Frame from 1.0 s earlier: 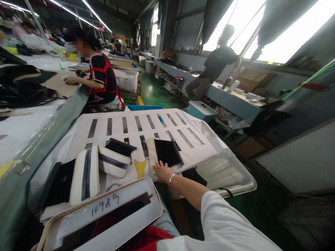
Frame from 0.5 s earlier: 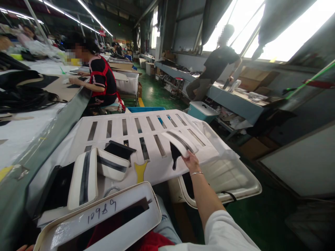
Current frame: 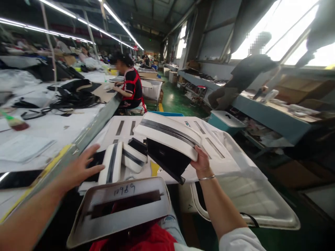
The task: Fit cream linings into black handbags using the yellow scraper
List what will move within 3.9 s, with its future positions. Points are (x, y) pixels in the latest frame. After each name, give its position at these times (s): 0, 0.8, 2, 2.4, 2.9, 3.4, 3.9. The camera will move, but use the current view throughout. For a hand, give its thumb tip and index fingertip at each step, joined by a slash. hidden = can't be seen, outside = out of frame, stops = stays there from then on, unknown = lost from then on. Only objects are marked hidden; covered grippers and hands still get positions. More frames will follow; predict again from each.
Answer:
cream lining with grey zipper stripe: (166, 138) (127, 167) (126, 196) (126, 200) (124, 201) (124, 201) (127, 199)
right hand: (194, 146)/(191, 144) (163, 169)/(160, 164) (117, 187)/(128, 178) (115, 191)/(126, 181) (106, 215)/(94, 209) (97, 228)/(88, 213) (95, 231)/(88, 214)

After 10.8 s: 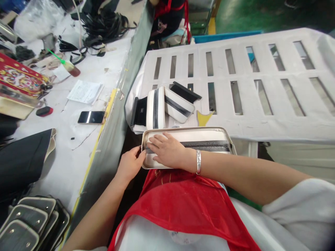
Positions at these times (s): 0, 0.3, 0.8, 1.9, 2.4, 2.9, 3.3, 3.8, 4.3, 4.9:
left hand: (145, 150)/(146, 152) (143, 150)/(141, 156) (142, 149)/(140, 154) (144, 148)/(141, 154) (148, 147)/(141, 153) (149, 148)/(139, 152) (151, 147)/(142, 154) (151, 149)/(140, 154) (177, 133)/(181, 129) (178, 134)/(181, 135)
right hand: (153, 158)/(148, 145) (153, 158)/(148, 145) (153, 157)/(149, 145) (153, 157)/(148, 144) (153, 157)/(148, 144) (153, 156)/(148, 143) (152, 156)/(147, 143) (176, 148)/(172, 144) (189, 130)/(188, 130) (190, 132)/(191, 134)

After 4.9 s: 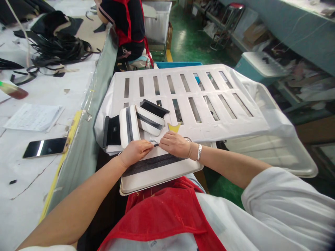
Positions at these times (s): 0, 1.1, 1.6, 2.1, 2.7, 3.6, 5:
cream lining with grey zipper stripe: (160, 162) (156, 163) (155, 162) (153, 164) stops
black handbag with cream rim: (161, 170) (157, 167) (156, 167) (153, 169) stops
left hand: (151, 149)/(155, 150) (189, 163)/(192, 155) (188, 163)/(191, 154) stops

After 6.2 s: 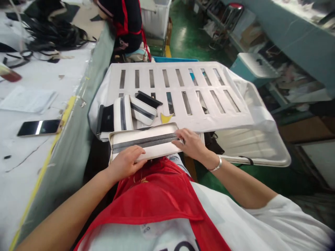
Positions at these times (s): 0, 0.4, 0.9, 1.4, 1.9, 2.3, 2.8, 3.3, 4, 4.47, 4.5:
left hand: (145, 159)/(145, 154) (143, 161)/(145, 161) (144, 157)/(143, 160) (143, 157)/(143, 158) (148, 162)/(151, 159) (155, 162)/(158, 158) (163, 161)/(165, 154) (167, 161)/(170, 152) (116, 166)/(119, 165) (117, 160)/(118, 159) (117, 160)/(119, 158)
right hand: (172, 142)/(174, 136) (156, 158)/(159, 159) (154, 154)/(158, 157) (152, 154)/(156, 156) (163, 154)/(167, 152) (168, 152)/(169, 155) (176, 151)/(177, 148) (176, 150)/(175, 149) (133, 160)/(137, 161) (134, 158)/(134, 156) (133, 160)/(134, 158)

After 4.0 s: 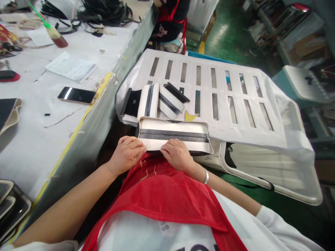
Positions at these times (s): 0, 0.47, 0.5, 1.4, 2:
left hand: (145, 151)/(146, 151) (145, 146)/(146, 145) (145, 146)/(147, 144) (163, 160)/(165, 150) (192, 122)/(194, 118)
right hand: (161, 150)/(163, 152) (162, 149)/(161, 146) (161, 150)/(160, 148) (184, 160)/(178, 151) (206, 123)/(203, 119)

